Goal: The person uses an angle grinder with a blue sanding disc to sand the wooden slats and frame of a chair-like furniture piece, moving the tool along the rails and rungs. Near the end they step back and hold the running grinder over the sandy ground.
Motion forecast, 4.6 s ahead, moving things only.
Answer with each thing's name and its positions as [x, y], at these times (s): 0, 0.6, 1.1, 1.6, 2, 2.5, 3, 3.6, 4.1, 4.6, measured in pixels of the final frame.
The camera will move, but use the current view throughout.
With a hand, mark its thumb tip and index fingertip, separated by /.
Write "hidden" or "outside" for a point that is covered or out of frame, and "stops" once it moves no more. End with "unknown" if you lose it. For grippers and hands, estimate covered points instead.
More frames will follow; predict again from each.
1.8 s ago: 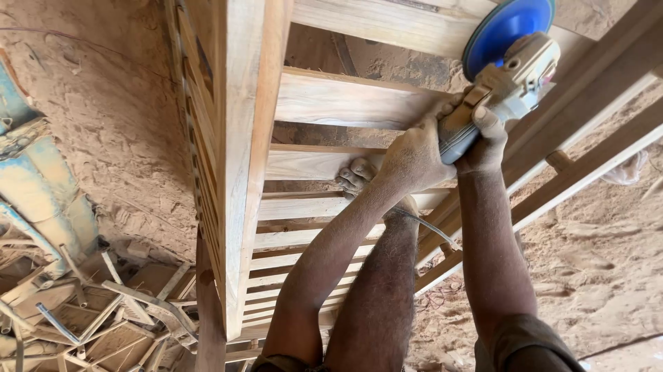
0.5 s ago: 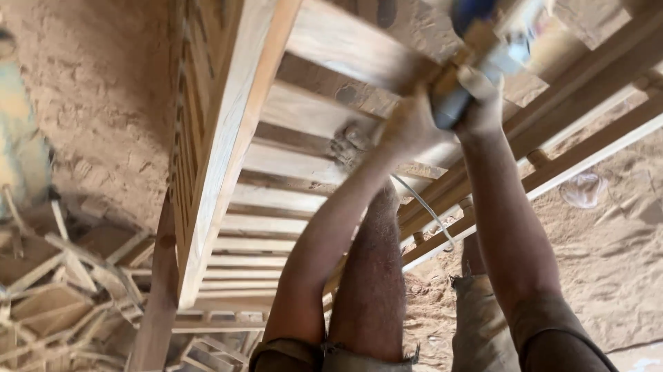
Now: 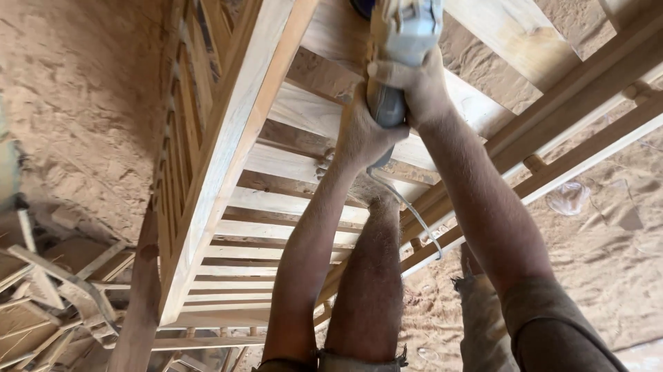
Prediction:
angle grinder with blue sanding disc: [402, 43] [415, 15] [436, 35] [488, 79] [416, 58] [503, 112] [422, 37] [513, 106] [550, 101] [494, 127]
left hand: [409, 130]/[380, 87] [410, 109]/[379, 58] [421, 126]/[393, 69] [435, 153]/[419, 105] [412, 143]/[390, 103] [450, 174]/[437, 130] [401, 131]/[382, 84] [456, 173]/[444, 118] [481, 155]/[470, 112] [446, 183]/[437, 129]
right hand: [378, 74]/[386, 31] [386, 32]/outside [408, 53]/[415, 20] [465, 89]/[456, 75] [397, 92]/[406, 60] [492, 112]/[487, 90] [403, 59]/[410, 35] [516, 109]/[516, 84] [599, 87]/[578, 70] [507, 133]/[501, 112]

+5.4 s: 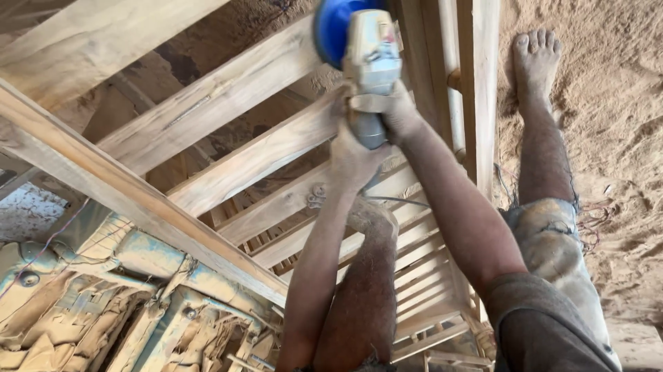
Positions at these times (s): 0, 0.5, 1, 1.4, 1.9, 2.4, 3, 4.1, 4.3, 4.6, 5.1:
angle grinder with blue sanding disc: [370, 66] [341, 62] [274, 119] [384, 90] [298, 131] [349, 81] [379, 90] [151, 85] [181, 93] [227, 70] [185, 61]
left hand: [395, 148]/[351, 114] [373, 141]/[342, 117] [337, 167]/[311, 151] [408, 156]/[367, 125] [367, 170]/[331, 157] [388, 145]/[349, 119] [422, 171]/[386, 137] [235, 130]/[201, 100] [260, 148]/[229, 125] [303, 140]/[272, 114] [271, 128]/[235, 99]
right hand: [339, 96]/[336, 59] [306, 102]/[306, 61] [261, 167]/[252, 119] [357, 127]/[351, 90] [295, 180]/[283, 136] [325, 119]/[323, 80] [340, 155]/[337, 110] [124, 120]/[118, 80] [172, 142]/[169, 101] [204, 126]/[213, 89] [160, 116]/[162, 77]

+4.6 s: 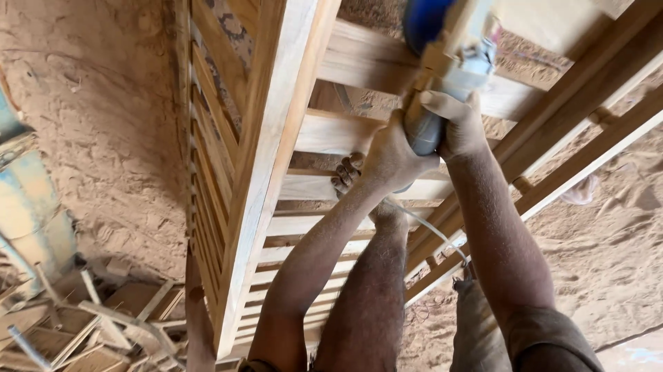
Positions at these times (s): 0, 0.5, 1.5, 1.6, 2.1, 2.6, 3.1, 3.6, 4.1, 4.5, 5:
angle grinder with blue sanding disc: [452, 70] [447, 39] [485, 57] [459, 46] [482, 69] [466, 51] [489, 80] [432, 72] [519, 110] [423, 75] [532, 98]
left hand: [438, 159]/[412, 116] [432, 134]/[402, 83] [451, 144]/[424, 78] [438, 133]/[403, 85] [457, 148]/[428, 106] [444, 133]/[413, 87] [455, 155]/[433, 112] [428, 149]/[408, 107] [479, 173]/[458, 136] [423, 156]/[401, 120] [484, 163]/[464, 120]
right hand: [423, 98]/[423, 70] [421, 65]/[420, 30] [464, 70]/[450, 50] [434, 58]/[422, 38] [470, 82]/[454, 61] [453, 54]/[447, 39] [478, 91]/[472, 63] [416, 95]/[420, 65] [512, 114]/[503, 94] [409, 100]/[410, 73] [541, 97]/[523, 76]

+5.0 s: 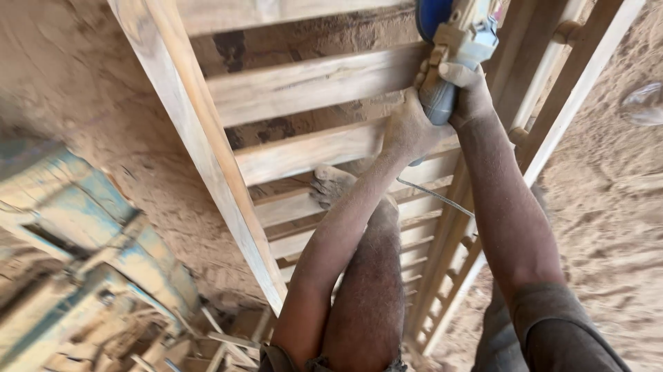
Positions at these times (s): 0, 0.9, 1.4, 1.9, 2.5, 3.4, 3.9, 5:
angle grinder with blue sanding disc: [459, 48] [433, 32] [311, 28] [443, 33] [308, 39] [471, 40] [492, 11] [474, 36]
left hand: [454, 129]/[420, 92] [429, 125]/[397, 91] [361, 119]/[323, 82] [441, 122]/[406, 88] [356, 118]/[317, 86] [457, 130]/[421, 87] [457, 99]/[430, 61] [449, 113]/[420, 79]
right hand: [433, 55]/[424, 36] [407, 38]/[403, 10] [283, 74]/[280, 32] [416, 43]/[412, 23] [278, 72]/[282, 40] [452, 42]/[444, 14] outside [473, 11]/outside

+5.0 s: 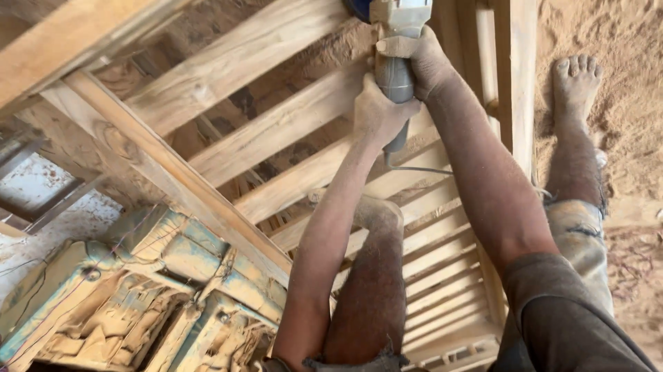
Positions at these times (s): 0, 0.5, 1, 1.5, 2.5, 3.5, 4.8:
angle grinder with blue sanding disc: [397, 31] [314, 60] [344, 50] [404, 41] outside hidden outside
left hand: [417, 105]/[383, 79] [375, 125]/[338, 103] [387, 118]/[352, 94] [439, 114]/[396, 82] [606, 241]/[558, 170] outside outside
right hand: [350, 30]/[353, 1] [281, 103]/[277, 70] [306, 77]/[302, 40] [366, 61]/[362, 27] [637, 196]/[644, 124] outside outside

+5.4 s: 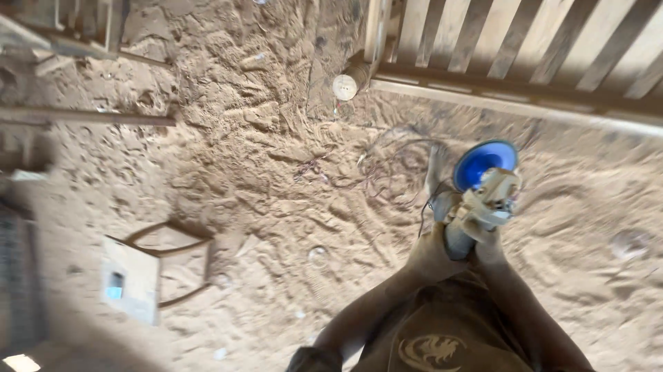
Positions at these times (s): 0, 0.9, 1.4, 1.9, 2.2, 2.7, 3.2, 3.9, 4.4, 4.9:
angle grinder with blue sanding disc: [484, 200] [427, 187] [381, 166] [367, 151] [369, 153] [372, 148] [364, 148] [365, 148] [352, 160] [358, 153]
left hand: [474, 260]/[447, 219] [420, 229]/[398, 197] [390, 205]/[369, 195] [374, 183]/[356, 169] [376, 187]/[356, 172] [374, 185]/[355, 167] [364, 184]/[346, 167] [363, 184]/[345, 166] [354, 192]/[337, 175] [359, 186]/[341, 170]
right hand: [462, 222]/[461, 200] [422, 203]/[414, 184] [374, 174]/[373, 168] [359, 165]/[360, 155] [361, 167]/[361, 151] [364, 165]/[363, 147] [356, 164]/[355, 144] [356, 163]/[356, 141] [344, 177]/[343, 157] [351, 170]/[347, 147]

